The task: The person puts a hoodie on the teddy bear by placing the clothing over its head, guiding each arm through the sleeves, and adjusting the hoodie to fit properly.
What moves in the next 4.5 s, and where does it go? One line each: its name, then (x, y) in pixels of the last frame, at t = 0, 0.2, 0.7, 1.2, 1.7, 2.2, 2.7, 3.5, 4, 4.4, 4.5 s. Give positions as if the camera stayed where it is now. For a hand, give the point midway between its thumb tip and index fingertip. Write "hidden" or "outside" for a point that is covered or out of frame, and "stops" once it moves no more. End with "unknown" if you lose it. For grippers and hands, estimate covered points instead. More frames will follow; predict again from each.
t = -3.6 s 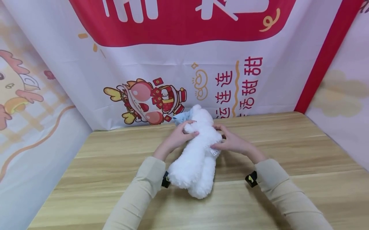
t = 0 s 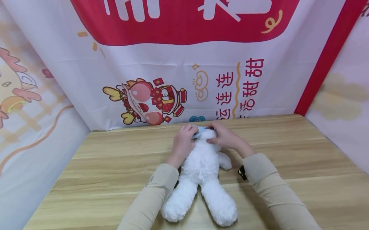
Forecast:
white teddy bear: (200, 168) (200, 168) (202, 163) stops
left hand: (192, 136) (191, 135) (191, 134) (195, 129) (200, 129) (197, 128) (199, 130) (196, 128) (198, 132) stops
right hand: (203, 134) (204, 134) (205, 130) (208, 126) (208, 125) (203, 127) (206, 130) (209, 132) (210, 134) stops

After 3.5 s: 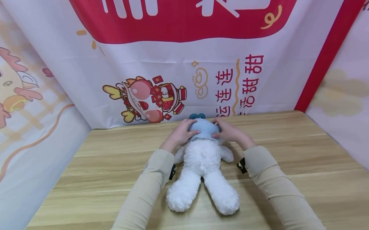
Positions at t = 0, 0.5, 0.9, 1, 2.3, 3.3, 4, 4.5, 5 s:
left hand: (196, 126) (197, 129) (196, 130) (195, 130) (189, 126) (193, 126) (192, 127) (192, 128) (189, 130)
right hand: (209, 129) (209, 131) (210, 132) (209, 132) (213, 122) (206, 131) (205, 131) stops

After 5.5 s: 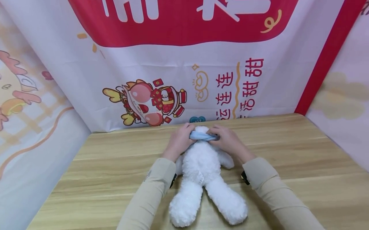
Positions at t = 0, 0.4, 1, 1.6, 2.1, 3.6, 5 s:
white teddy bear: (201, 166) (201, 165) (200, 167) (205, 169) (208, 171) (204, 164) (204, 155)
light blue hoodie: (203, 136) (205, 136) (208, 136) (208, 138) (207, 138) (202, 137) (199, 128)
left hand: (194, 135) (194, 133) (198, 131) (198, 137) (198, 139) (193, 127) (190, 135)
right hand: (205, 138) (207, 134) (208, 129) (208, 128) (209, 128) (209, 136) (208, 127)

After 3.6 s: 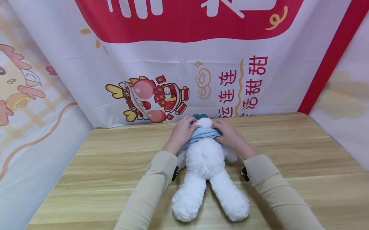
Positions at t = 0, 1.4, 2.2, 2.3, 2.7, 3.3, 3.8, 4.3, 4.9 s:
white teddy bear: (206, 161) (205, 152) (211, 153) (212, 153) (212, 153) (214, 156) (213, 155) (210, 145) (207, 146)
light blue hoodie: (204, 134) (201, 125) (207, 123) (208, 123) (208, 125) (212, 132) (212, 133) (208, 128) (206, 126)
left hand: (196, 124) (192, 133) (200, 130) (201, 130) (200, 131) (200, 143) (202, 151) (199, 142) (195, 137)
right hand: (211, 134) (210, 125) (212, 125) (211, 126) (214, 128) (218, 149) (219, 150) (219, 146) (215, 141)

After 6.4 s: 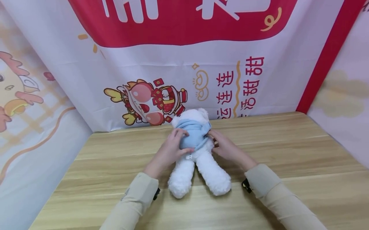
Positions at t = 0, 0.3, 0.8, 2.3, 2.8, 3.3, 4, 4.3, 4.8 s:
white teddy bear: (195, 146) (195, 147) (198, 148) (211, 148) (215, 149) (216, 152) (218, 152) (218, 151) (217, 148)
light blue hoodie: (193, 134) (194, 135) (198, 135) (209, 135) (213, 137) (215, 141) (218, 140) (218, 138) (217, 135)
left hand: (189, 143) (191, 143) (195, 143) (195, 145) (199, 144) (199, 147) (200, 148) (199, 150) (196, 145)
right hand: (206, 140) (205, 141) (214, 144) (210, 139) (214, 116) (212, 121) (219, 119) (225, 117) (223, 117)

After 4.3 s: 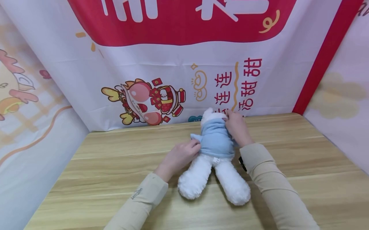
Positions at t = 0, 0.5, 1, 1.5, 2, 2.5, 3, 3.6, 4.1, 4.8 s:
white teddy bear: (216, 151) (214, 148) (213, 147) (209, 145) (207, 144) (206, 145) stops
light blue hoodie: (216, 139) (215, 135) (213, 135) (208, 132) (207, 133) (205, 134) (206, 134) (206, 135) stops
left hand: (197, 150) (194, 146) (199, 146) (197, 142) (197, 140) (193, 134) (198, 129) (191, 125) (191, 129) (189, 129)
right hand: (223, 118) (221, 117) (219, 151) (214, 149) (211, 151) (212, 153) (214, 142) (209, 125) stops

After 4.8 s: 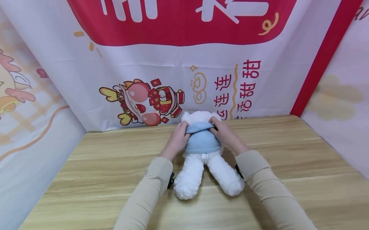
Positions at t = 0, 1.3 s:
left hand: (188, 130) (195, 136)
right hand: (207, 127) (211, 138)

